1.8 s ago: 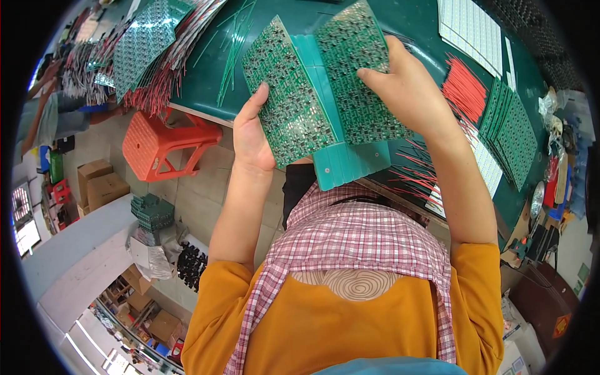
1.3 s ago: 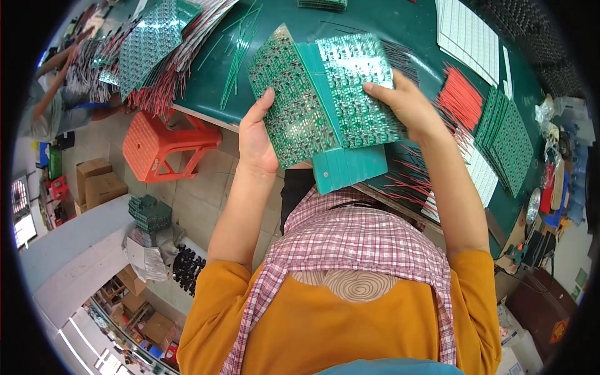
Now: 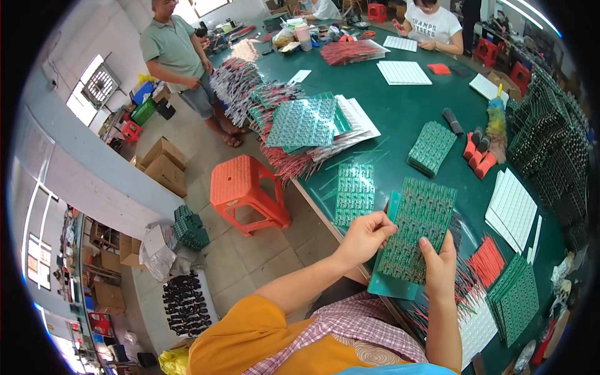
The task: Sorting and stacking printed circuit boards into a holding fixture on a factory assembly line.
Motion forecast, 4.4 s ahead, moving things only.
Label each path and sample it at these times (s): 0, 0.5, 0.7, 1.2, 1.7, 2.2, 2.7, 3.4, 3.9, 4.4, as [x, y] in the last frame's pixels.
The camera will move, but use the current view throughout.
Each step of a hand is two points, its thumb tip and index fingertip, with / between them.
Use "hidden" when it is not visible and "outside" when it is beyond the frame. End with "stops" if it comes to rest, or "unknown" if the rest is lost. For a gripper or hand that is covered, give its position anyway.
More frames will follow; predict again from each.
green circuit board panel: [417, 231] [427, 224] [440, 209] [386, 209] [384, 180] [376, 187] [393, 206] [413, 233] [412, 230] [418, 229]
left hand: [396, 226]/[393, 231] [357, 163]/[357, 165] [377, 185]/[378, 174] [350, 193]/[356, 183] [363, 213]/[367, 192] [355, 206]/[361, 192] [369, 228]/[375, 217] [379, 249]/[386, 245] [380, 250]/[388, 247] [371, 229]/[373, 217]
right hand: [423, 237]/[428, 221] [440, 226]/[433, 216] [450, 219]/[444, 208] [457, 215]/[455, 204] [414, 231]/[408, 234] [401, 235]/[395, 238] [412, 201]/[409, 189] [420, 229]/[426, 222] [415, 226]/[422, 217] [424, 228]/[423, 218]

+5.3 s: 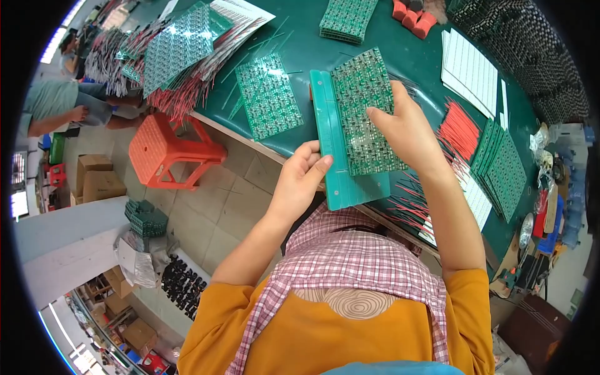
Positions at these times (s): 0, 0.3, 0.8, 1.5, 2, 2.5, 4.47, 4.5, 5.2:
green circuit board panel: [367, 112] [365, 110] [365, 123] [359, 112] [381, 52] [339, 16] [350, 11] stops
green circuit board panel: [268, 96] [268, 96] [268, 96] [268, 96] [268, 96] [268, 96] [364, 115] [365, 115] [344, 104]
teal slotted fixture plate: [341, 141] [340, 142] [344, 140] [348, 134] [348, 134] [348, 134] [342, 139] [341, 138] [355, 186]
thin green board edge strip: hidden hidden hidden [311, 112] [231, 58] hidden hidden hidden hidden
left hand: [327, 158]/[331, 147] [330, 158]/[333, 149] [331, 159]/[335, 149] [321, 129]/[318, 127] [240, 72]/[241, 75] [223, 86]/[217, 77] [331, 156]/[330, 140] [331, 154]/[329, 138] [308, 110]/[306, 114]
right hand: [372, 109]/[380, 94] [369, 106]/[380, 97] [372, 118]/[371, 108] [375, 128]/[381, 102] [392, 39]/[387, 37] [354, 11]/[370, 4] [366, 114]/[363, 97] [367, 114]/[361, 99] [360, 123]/[359, 95]

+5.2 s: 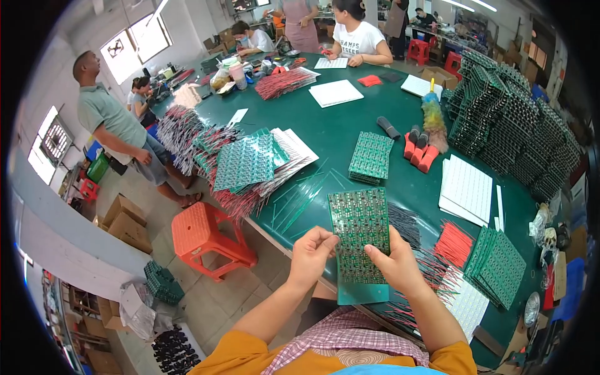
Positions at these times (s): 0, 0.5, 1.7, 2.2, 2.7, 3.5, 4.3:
green circuit board panel: [361, 234] [381, 217] [375, 242] [375, 247] [372, 226] [378, 158] [372, 167]
teal slotted fixture plate: [362, 291] [362, 291] [355, 263] [355, 263] [361, 262] stops
left hand: [336, 237]/[334, 240] [313, 207]/[297, 191] [347, 267]/[347, 256] [344, 269]/[345, 256] [333, 229]/[335, 231] [303, 217]/[300, 210] [304, 214]/[301, 202]
right hand: [369, 247]/[371, 228] [391, 225]/[389, 212] [379, 234]/[387, 232] [382, 239]/[378, 235] [384, 225]/[384, 212] [392, 159]/[403, 158] [521, 282]/[521, 283]

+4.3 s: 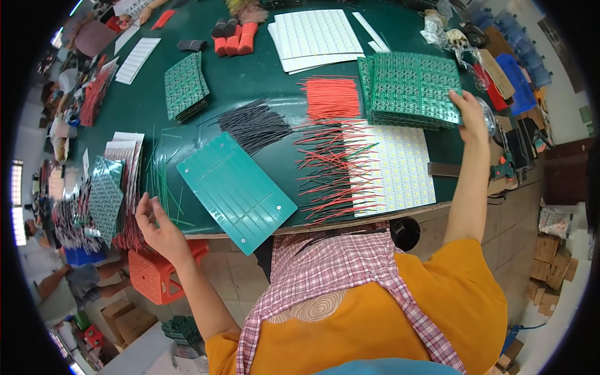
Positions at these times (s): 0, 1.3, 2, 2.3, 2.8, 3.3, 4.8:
green circuit board panel: [438, 90] [232, 164] [239, 170] [217, 179] [216, 158] [194, 193] [221, 168]
green circuit board panel: [396, 84] [154, 207] stops
left hand: [154, 205]/[145, 197] [189, 203]/[180, 195] [216, 200]/[215, 188] [198, 200]/[199, 198] [157, 185]/[147, 184] [165, 220]/[165, 206] [204, 204]/[194, 190]
right hand: [447, 91]/[449, 91] [237, 161]/[245, 139] [244, 166]/[245, 155] [225, 177]/[225, 157] [225, 155]/[225, 137] [256, 185]/[215, 143] [227, 164]/[227, 155]

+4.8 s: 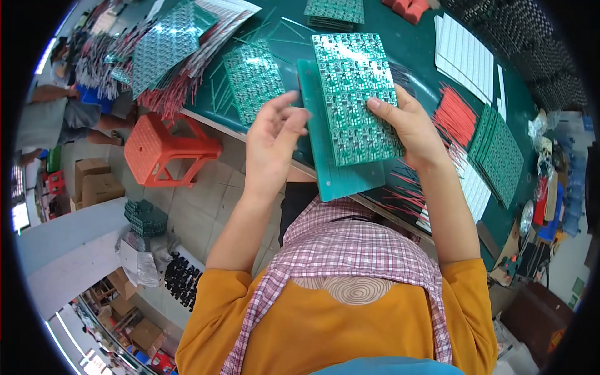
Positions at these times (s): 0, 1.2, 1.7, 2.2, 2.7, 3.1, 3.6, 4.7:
green circuit board panel: [358, 98] outside stops
green circuit board panel: [254, 80] [254, 80] [245, 64] [328, 85] [387, 102] [361, 105] [357, 114] [368, 104]
left hand: [311, 117]/[299, 95] [241, 97]/[214, 86] [222, 65]/[223, 62] [279, 88]/[281, 77] [283, 102]/[286, 92] [321, 131]/[312, 110] [319, 129]/[311, 108] [312, 129]/[303, 109]
right hand: [369, 100]/[362, 91] [316, 16]/[326, 13] [270, 72]/[271, 62] [341, 90]/[326, 72] [397, 103]/[395, 85] [366, 99]/[370, 85] [368, 106]/[362, 97] [372, 94]/[367, 93]

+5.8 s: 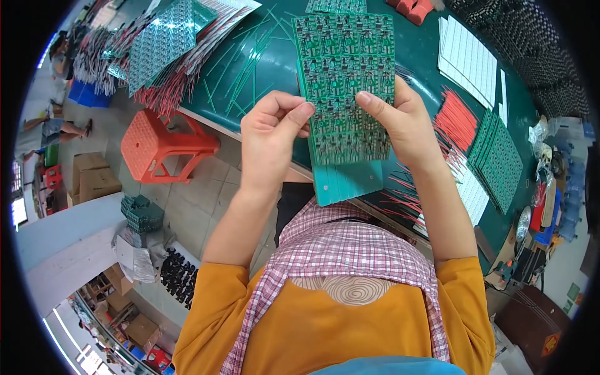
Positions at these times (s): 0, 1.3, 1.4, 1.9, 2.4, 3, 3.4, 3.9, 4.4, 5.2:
teal slotted fixture plate: [347, 178] [347, 178] [347, 178] [347, 178] [347, 178] [347, 178] [336, 136] [336, 134] [345, 191] [345, 191]
green circuit board panel: [346, 89] outside outside outside outside hidden hidden hidden hidden hidden
green circuit board panel: hidden hidden hidden [514, 180] [439, 153] [384, 113] [370, 104] [365, 109] [360, 110] [326, 85]
green circuit board panel: hidden hidden hidden [489, 151] [369, 139] [250, 87] [260, 85] stops
left hand: [307, 104]/[306, 102] [242, 78]/[236, 65] [243, 74]/[238, 61] [251, 81]/[246, 63] [365, 133]/[374, 110] [236, 71]/[213, 62] [320, 128]/[316, 113] [325, 132]/[325, 116] [325, 117]/[327, 120] [276, 83]/[275, 54]
right hand: [362, 93]/[356, 79] [438, 53]/[450, 47] [493, 116]/[507, 115] [519, 189]/[520, 190] [450, 164]/[429, 133] [389, 107]/[390, 93] [370, 99]/[373, 84] [369, 103]/[368, 93] [376, 114]/[372, 92] [425, 93]/[428, 51]

